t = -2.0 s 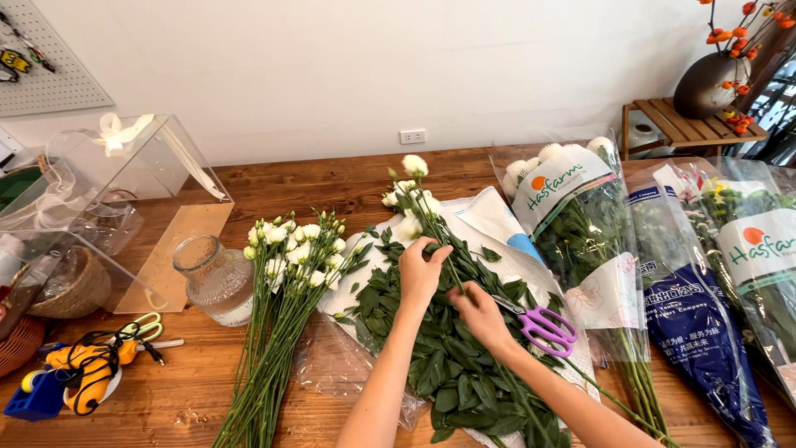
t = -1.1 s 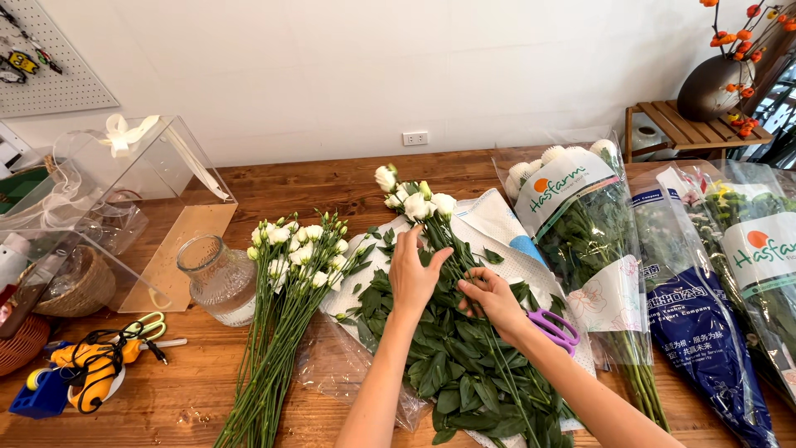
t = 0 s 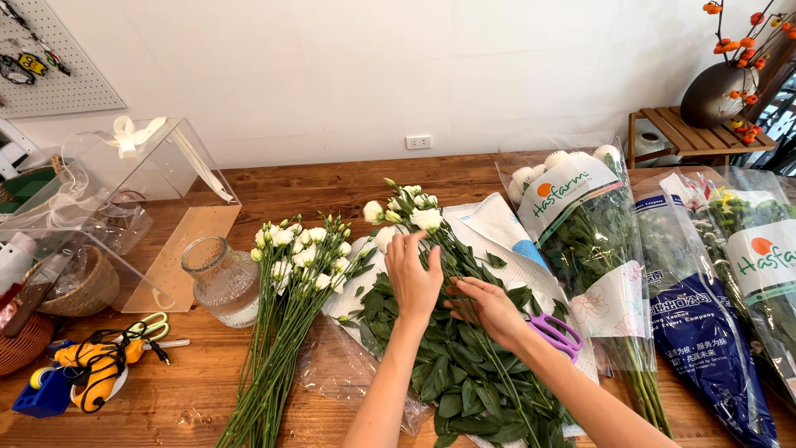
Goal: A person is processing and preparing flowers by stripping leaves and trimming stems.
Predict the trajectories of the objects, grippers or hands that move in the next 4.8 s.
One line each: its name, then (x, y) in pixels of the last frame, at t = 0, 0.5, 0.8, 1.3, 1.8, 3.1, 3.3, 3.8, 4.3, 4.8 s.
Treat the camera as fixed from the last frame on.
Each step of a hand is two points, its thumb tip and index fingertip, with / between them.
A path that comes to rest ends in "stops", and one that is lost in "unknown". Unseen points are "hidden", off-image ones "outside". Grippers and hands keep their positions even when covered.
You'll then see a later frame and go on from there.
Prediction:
white lisianthus stem with three blooms: (454, 280) (454, 289) (457, 288) (461, 296) (455, 299) (447, 316) (451, 313) (452, 314) (453, 315) (447, 308)
left hand: (436, 250)/(427, 236) (434, 240)/(419, 233) (441, 237)/(437, 241) (437, 249)/(453, 239) (425, 258)/(424, 269) (417, 242)/(404, 231) (413, 243)/(407, 242) (416, 267)/(411, 257) (424, 275)/(420, 276) (421, 269)/(417, 280)
right hand: (458, 282)/(449, 282) (461, 284)/(444, 285) (457, 283)/(439, 285) (462, 290)/(446, 296) (450, 293)/(439, 296) (444, 321)/(441, 325) (447, 313)/(445, 318) (453, 317)/(449, 320) (454, 317)/(450, 321) (446, 310)/(444, 316)

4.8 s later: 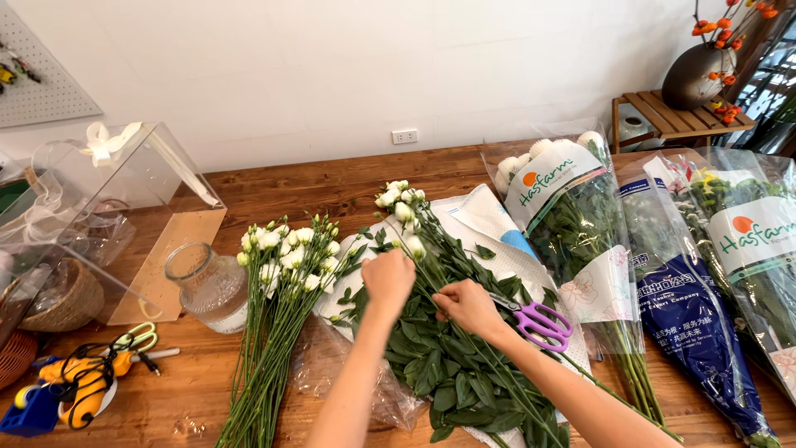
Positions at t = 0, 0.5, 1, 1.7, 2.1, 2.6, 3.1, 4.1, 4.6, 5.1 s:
purple-handled scissors: (534, 321) (534, 321) (525, 315) (516, 309) (457, 363) (448, 357) (470, 351) (461, 373) (469, 364) (473, 357)
white lisianthus stem with three blooms: (438, 299) (436, 332) (441, 372) (437, 368) (439, 370) (440, 367) (441, 383) (435, 377) (438, 373) (456, 357)
left hand: (410, 261)/(407, 273) (412, 270)/(397, 270) (403, 308)/(397, 303) (401, 301)/(398, 297) (407, 293)/(404, 292) (411, 290)/(409, 290) (394, 299)/(392, 311) (401, 312)/(395, 317) (384, 287)/(379, 296) (363, 250)/(361, 251)
right hand: (437, 301)/(435, 307) (434, 333)/(429, 334) (535, 346)/(534, 321) (497, 332)/(509, 295) (444, 327)/(440, 382) (432, 326)/(433, 364) (449, 345)/(459, 361) (443, 337)/(446, 381) (445, 357)/(454, 370) (463, 372)/(458, 354)

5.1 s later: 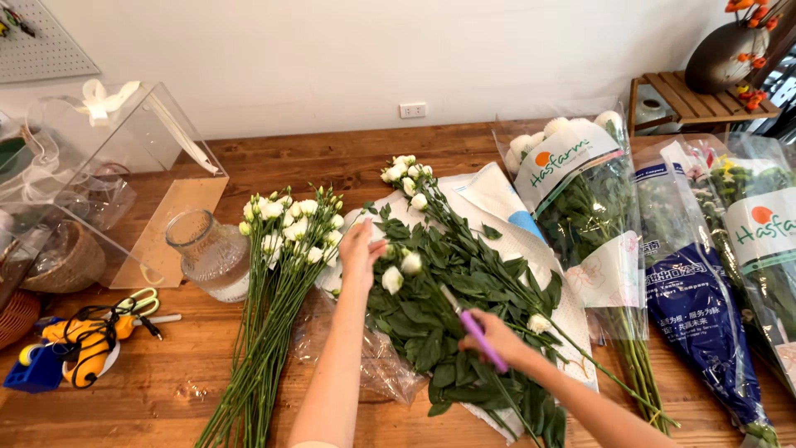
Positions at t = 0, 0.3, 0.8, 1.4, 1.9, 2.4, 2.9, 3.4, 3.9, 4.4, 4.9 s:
purple-handled scissors: (475, 330) (494, 288) (485, 307) (496, 292) (540, 357) (537, 359) (498, 318) (434, 331) (432, 342) (523, 320) (537, 297)
white lisianthus stem with three blooms: (458, 330) (473, 292) (432, 262) (402, 243) (350, 247) (345, 245) (303, 220) (263, 305) (265, 311) hidden hidden
left hand: (370, 221)/(367, 223) (407, 247)/(411, 260) (419, 237)/(426, 243) (397, 225)/(402, 230) (333, 223)/(337, 228) (329, 225)/(333, 229) (314, 222)/(322, 236) (255, 315)/(251, 308) (308, 317)/(314, 298) (409, 323)/(404, 314) (404, 317)/(398, 312)
right hand: (464, 345)/(459, 327) (469, 298)/(461, 294) (462, 326)/(463, 316) (475, 288)/(478, 306) (510, 340)/(523, 381) (505, 339)/(517, 373) (472, 318)/(483, 323) (414, 337)/(432, 326) (426, 348)/(435, 330) (519, 330)/(525, 313) (533, 310)/(535, 287)

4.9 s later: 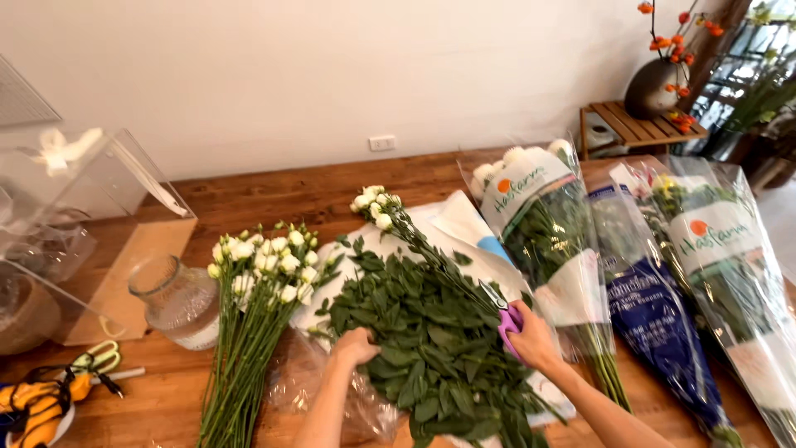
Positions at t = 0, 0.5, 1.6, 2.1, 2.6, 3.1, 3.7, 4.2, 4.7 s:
purple-handled scissors: (507, 320) (489, 338) (489, 329) (486, 332) (476, 325) (476, 326) (531, 377) (520, 392) (516, 390)
leafy white lisianthus stem: (450, 274) (408, 275) (436, 291) (439, 293) (434, 293) (430, 290) (435, 306) (433, 316) (435, 314)
leafy white lisianthus stem with small buds: (444, 265) (426, 280) (451, 287) (455, 288) (450, 282) (452, 273) (470, 295) stops
left hand: (381, 350)/(374, 345) (415, 276)/(414, 271) (441, 285)/(418, 289) (458, 319)/(443, 316) (444, 299)/(440, 300) (433, 294)/(431, 291) (433, 290)/(427, 290) (431, 298)/(427, 297) (433, 290)/(429, 293)
right hand: (504, 332)/(505, 310) (463, 346)/(470, 338) (469, 334)/(478, 322) (468, 341)/(475, 325) (461, 336)/(461, 320) (459, 333)/(465, 316) (521, 395)/(515, 360) (528, 412)/(507, 381) (529, 400)/(505, 381)

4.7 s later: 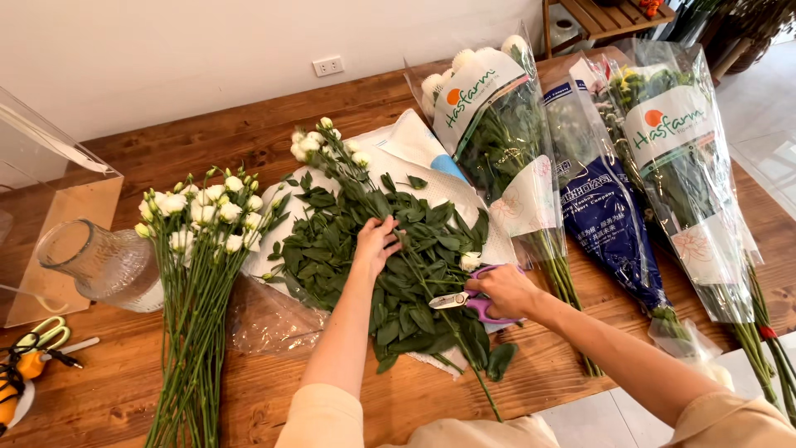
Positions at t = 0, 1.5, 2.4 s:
purple-handled scissors: (478, 299) (454, 258) (465, 263)
leafy white lisianthus stem: (398, 239) (332, 213) (336, 203)
left hand: (393, 215)/(390, 219) (351, 241)/(354, 241) (302, 152)/(333, 151)
right hand: (493, 305)/(470, 292) (456, 261)/(455, 258) (337, 218)/(341, 204)

